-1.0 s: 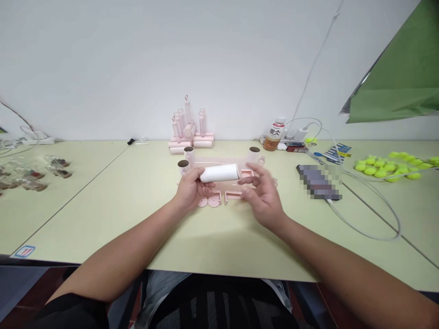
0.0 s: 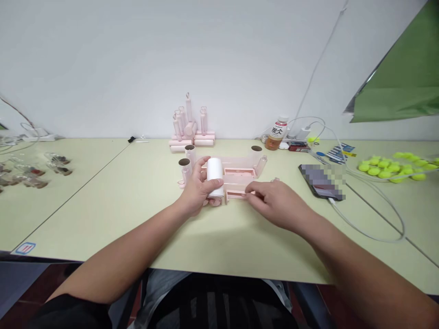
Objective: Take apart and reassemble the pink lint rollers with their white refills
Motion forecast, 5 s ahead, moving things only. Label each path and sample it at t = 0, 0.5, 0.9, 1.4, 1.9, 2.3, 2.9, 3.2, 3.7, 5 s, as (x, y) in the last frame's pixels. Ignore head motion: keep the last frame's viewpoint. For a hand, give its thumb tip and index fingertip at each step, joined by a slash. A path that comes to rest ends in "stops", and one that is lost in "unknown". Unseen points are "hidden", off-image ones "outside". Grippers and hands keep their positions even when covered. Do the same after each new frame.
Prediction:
white lint refill roll: (215, 176) (214, 177) (215, 177) (214, 178) (221, 185) (224, 190) (225, 191) (227, 193) (228, 192) (231, 201)
round pink end cap: (215, 196) hidden hidden hidden hidden hidden hidden hidden hidden (238, 206)
pink roller frame: (238, 195) (240, 199) (241, 201) (232, 207) (236, 213) (234, 211) (236, 210) (236, 210) (234, 207) (246, 200)
left hand: (225, 181)/(210, 159) (223, 182)/(207, 158) (223, 182)/(209, 159) (220, 177)/(210, 159) (226, 184)/(221, 166) (230, 189)/(225, 170) (232, 192)/(227, 173) (233, 194)/(231, 174) (224, 204)/(238, 178) (240, 216)/(241, 196)
right hand: (248, 198)/(245, 204) (262, 211)/(268, 220) (263, 210)/(264, 214) (253, 201)/(248, 202) (239, 191)/(243, 195) (238, 188)/(236, 187) (239, 186)/(234, 181) (239, 186)/(233, 183) (242, 183)/(242, 195) (236, 209)/(249, 204)

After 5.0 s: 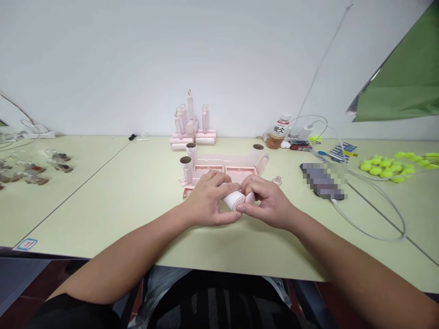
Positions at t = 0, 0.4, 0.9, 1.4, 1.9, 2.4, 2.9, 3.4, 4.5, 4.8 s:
white lint refill roll: (232, 199) (232, 200) (230, 192) (229, 186) (215, 178) (213, 182) (214, 184) (212, 183) (217, 181) (218, 182)
round pink end cap: (239, 204) (239, 205) (239, 195) (238, 186) hidden hidden hidden hidden hidden hidden
pink roller frame: (248, 198) (248, 199) (245, 192) (244, 187) (227, 181) (224, 184) (225, 187) (224, 185) (229, 186) (230, 187)
clear pink roller handle: (276, 181) (276, 181) (276, 181) (276, 181) (276, 181) (257, 190) (242, 189) (245, 190) (247, 190) (248, 189)
left hand: (241, 214)/(242, 194) (242, 222)/(242, 194) (243, 212)/(235, 187) (237, 197)/(233, 176) (224, 178)/(219, 171) (217, 170)/(220, 175) (218, 173)/(221, 175) (216, 172)/(220, 175) (228, 188)/(223, 175) (230, 189)/(224, 175)
right hand: (237, 207)/(251, 202) (237, 208)/(251, 205) (237, 200)/(242, 195) (238, 195)/(235, 180) (271, 177)/(271, 167) (249, 201)/(246, 200) (242, 200)/(232, 187) (245, 199)/(240, 191) (247, 195)/(242, 185) (251, 193)/(245, 182)

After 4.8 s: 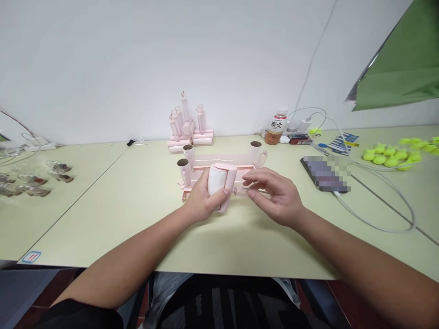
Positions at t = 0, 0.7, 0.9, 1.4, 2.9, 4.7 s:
white lint refill roll: (216, 183) (219, 182) (219, 184) (208, 177) stops
pink roller frame: (229, 186) (232, 187) (232, 187) (221, 179) (218, 179) (221, 173)
clear pink roller handle: (243, 190) (246, 190) (246, 191) (249, 181) (248, 179) (246, 172)
left hand: (229, 189)/(222, 175) (232, 190)/(224, 176) (232, 190)/(225, 174) (220, 178)/(214, 169) (217, 176)/(212, 168) (222, 184)/(205, 164)
right hand: (250, 191)/(244, 181) (252, 193)/(246, 178) (253, 196)/(245, 179) (267, 177)/(271, 178) (267, 163)/(243, 170) (264, 166)/(259, 166)

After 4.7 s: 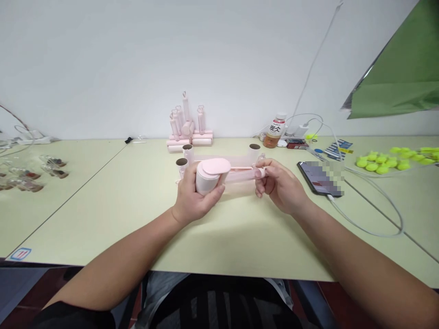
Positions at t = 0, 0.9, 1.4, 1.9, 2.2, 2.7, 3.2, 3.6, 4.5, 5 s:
white lint refill roll: (205, 181) (195, 152) (230, 161) (245, 176) (247, 181) (245, 183) hidden hidden hidden hidden
pink roller frame: (219, 175) (199, 166) (228, 175) (236, 186) (238, 188) (238, 190) (233, 182) (227, 167) (229, 129) (233, 135)
clear pink roller handle: (245, 175) (213, 198) (220, 187) (224, 196) (227, 196) (227, 197) (224, 194) (214, 198) (232, 114) (235, 122)
translucent pink roller cover: (240, 187) (240, 187) (240, 187) (262, 166) (258, 170) (252, 174) (243, 172) (230, 156) (231, 134) (234, 140)
left hand: (221, 186)/(205, 165) (214, 175)/(215, 169) (223, 183)/(224, 183) (231, 194)/(234, 194) (233, 198)/(234, 198) (233, 199)/(233, 200) (232, 191)/(231, 190) (217, 169)/(233, 182) (252, 222)/(256, 211) (252, 228)/(258, 217)
right hand: (262, 169)/(257, 169) (234, 191)/(237, 198) (244, 191)/(240, 181) (276, 170)/(271, 159) (271, 174)/(265, 162) (266, 183)/(256, 164) (248, 186)/(244, 163) (225, 198)/(212, 190) (238, 110)/(241, 111) (239, 119)/(242, 120)

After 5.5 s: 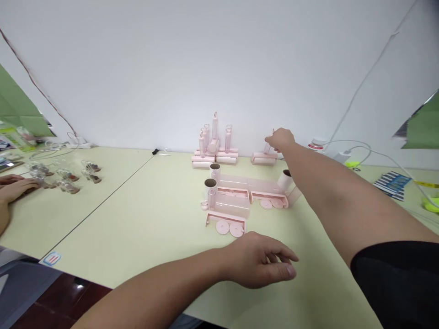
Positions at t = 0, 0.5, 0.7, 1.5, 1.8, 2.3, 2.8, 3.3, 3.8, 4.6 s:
white lint refill roll: (211, 194) (211, 194) (211, 194) (211, 194) (211, 194) (211, 194) (216, 179) (270, 196) (278, 211) (280, 203)
round pink end cap: (236, 230) (236, 230) (236, 230) (236, 230) (236, 230) (236, 230) (236, 230) (239, 228) (238, 233) (251, 204)
left hand: (296, 277)/(297, 261) (295, 281)/(298, 264) (296, 283)/(297, 267) (295, 283)/(297, 267) (292, 278)/(293, 264) (252, 214)/(257, 215) (212, 174)/(215, 175) (237, 234)/(233, 235) (234, 238)/(230, 239) (255, 213)/(250, 197)
right hand: (266, 142)/(271, 141) (266, 142)/(270, 143) (267, 142)/(271, 143) (274, 171)/(282, 166) (277, 179)/(280, 171) (228, 197)/(221, 192) (219, 183)/(214, 186) (287, 193)/(285, 196) (293, 204)/(290, 210) (296, 205)/(291, 211)

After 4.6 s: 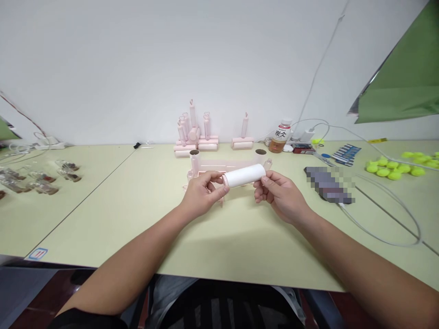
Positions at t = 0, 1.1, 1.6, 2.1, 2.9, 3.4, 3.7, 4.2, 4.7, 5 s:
white lint refill roll: (245, 175) (246, 190) (251, 192) (247, 194) (245, 198) (243, 199) (243, 199) (244, 202) (244, 202) (247, 193)
round pink end cap: (226, 182) (242, 206) (247, 209) hidden hidden hidden hidden hidden hidden hidden
round pink end cap: hidden hidden hidden (209, 207) (209, 205) (211, 212) (216, 204) (226, 198) (228, 200) (235, 184)
left hand: (228, 189)/(225, 176) (242, 209)/(238, 196) (207, 198)/(202, 203) (206, 204)/(202, 205) (207, 201)/(200, 205) (211, 214)/(204, 213) (215, 210)/(210, 206) (227, 205)/(222, 199) (228, 207)/(224, 200) (229, 196)/(223, 171)
right hand: (260, 177)/(259, 183) (245, 188)/(244, 175) (242, 197)/(243, 184) (239, 205)/(238, 191) (240, 209)/(234, 195) (240, 211)/(235, 198) (241, 210)/(234, 199) (241, 212)/(230, 197) (241, 213)/(230, 198) (240, 203)/(235, 185)

